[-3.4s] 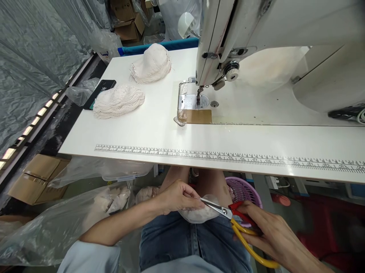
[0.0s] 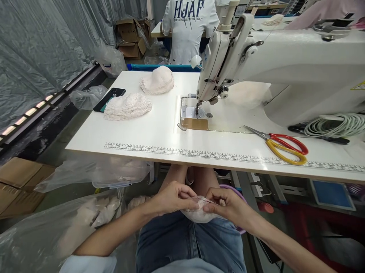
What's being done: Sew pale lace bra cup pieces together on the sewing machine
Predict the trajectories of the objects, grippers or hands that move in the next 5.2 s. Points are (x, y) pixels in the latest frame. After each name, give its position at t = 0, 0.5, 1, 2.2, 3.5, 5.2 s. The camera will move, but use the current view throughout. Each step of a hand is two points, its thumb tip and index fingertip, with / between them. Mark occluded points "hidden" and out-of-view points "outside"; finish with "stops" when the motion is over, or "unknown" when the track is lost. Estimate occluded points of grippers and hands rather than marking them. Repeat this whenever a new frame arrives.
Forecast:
red and yellow handled scissors: (276, 142) (276, 142) (276, 142) (272, 140) (241, 218) (284, 142)
sewn pale lace bra cup: (200, 212) (199, 210) (200, 211) (202, 211) (201, 206) (190, 194)
left hand: (203, 208)/(202, 205) (203, 211)/(202, 207) (207, 209)/(203, 207) (212, 203)/(206, 202) (212, 199)/(207, 200) (194, 193)/(195, 190)
right hand: (200, 206)/(206, 209) (202, 205)/(205, 209) (203, 203)/(207, 208) (271, 155)/(270, 150) (240, 227)/(235, 208) (218, 181)/(211, 169)

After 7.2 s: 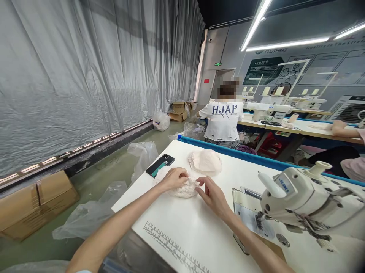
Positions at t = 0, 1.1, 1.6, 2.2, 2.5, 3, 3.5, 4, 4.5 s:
pale lace cup piece: (180, 180) hidden (251, 251) (252, 262) outside outside (272, 262) (277, 255) (279, 263)
right hand: (198, 186)/(197, 183) outside outside outside outside/(262, 240) outside outside/(298, 264) outside outside

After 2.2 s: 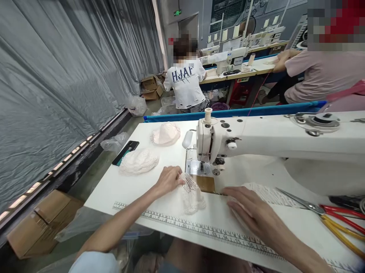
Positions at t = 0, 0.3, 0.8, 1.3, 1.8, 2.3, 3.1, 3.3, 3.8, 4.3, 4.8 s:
pale lace cup piece: (191, 195) (195, 204) (191, 199) (198, 190) (197, 185) (197, 189) (197, 189) (197, 189) (197, 189) (199, 191) (198, 192)
pale lace cup piece: (263, 197) (262, 200) (246, 206) (244, 195) (248, 197) stops
sheer mesh lining piece: hidden hidden hidden hidden hidden hidden (318, 225) (305, 238) (190, 225) (194, 196) (188, 197)
sheer mesh lining piece: hidden hidden hidden hidden hidden hidden hidden hidden hidden (261, 170) outside
left hand: (185, 180)/(181, 176) (193, 191)/(196, 193) (187, 185)/(195, 177) (199, 202)/(213, 194) (221, 221)/(231, 204) unknown
right hand: (233, 204)/(223, 191) (200, 202)/(189, 180) (242, 196)/(238, 190) (229, 201)/(220, 183) (302, 200)/(293, 184) (290, 167)/(275, 168) (320, 190)/(304, 192) (324, 211)/(315, 220) (213, 215)/(217, 229) (276, 170)/(276, 173) outside/(357, 259)

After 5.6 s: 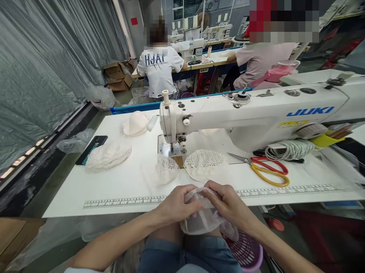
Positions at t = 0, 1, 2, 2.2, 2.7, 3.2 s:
pale lace cup piece: (166, 170) (168, 167) (166, 167) (165, 173) (172, 176) (177, 179)
sheer mesh lining piece: (157, 174) (162, 173) (161, 172) (163, 178) (170, 178) hidden
sheer mesh lining piece: (202, 212) (211, 169) (223, 153) stops
left hand: (205, 206)/(204, 197) (159, 163)/(166, 161) (159, 157)/(160, 163) (162, 157)/(162, 164) (168, 167)/(168, 168) (164, 171)/(174, 168)
right hand: (203, 190)/(204, 200) (214, 154)/(214, 151) (173, 159)/(175, 165) (173, 157)/(176, 164) (182, 158)/(180, 162) (186, 198)/(194, 215)

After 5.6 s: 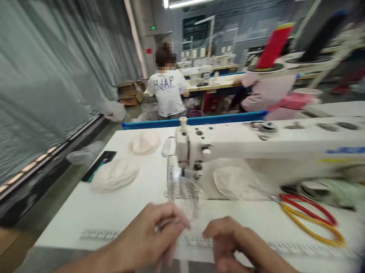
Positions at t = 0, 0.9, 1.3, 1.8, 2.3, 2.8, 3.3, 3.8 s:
pale lace cup piece: (184, 197) (187, 198) (187, 198) (184, 198) (184, 196) (184, 192) (185, 187) (187, 187)
sheer mesh lining piece: (185, 254) (184, 209) (183, 207) (182, 209) (182, 207) (182, 203) (185, 203) (187, 204)
left hand: (184, 218)/(186, 228) (175, 181)/(178, 180) (175, 183)/(180, 178) (176, 185)/(177, 178) (179, 184)/(183, 185) (180, 176)/(179, 179) (179, 192)/(184, 193) (186, 196)/(185, 193)
right hand: (218, 248)/(208, 228) (196, 187)/(194, 188) (197, 186)/(191, 181) (186, 193)/(184, 184) (188, 190)/(184, 181) (189, 188)/(184, 176) (191, 191)/(190, 195) (195, 191)/(188, 192)

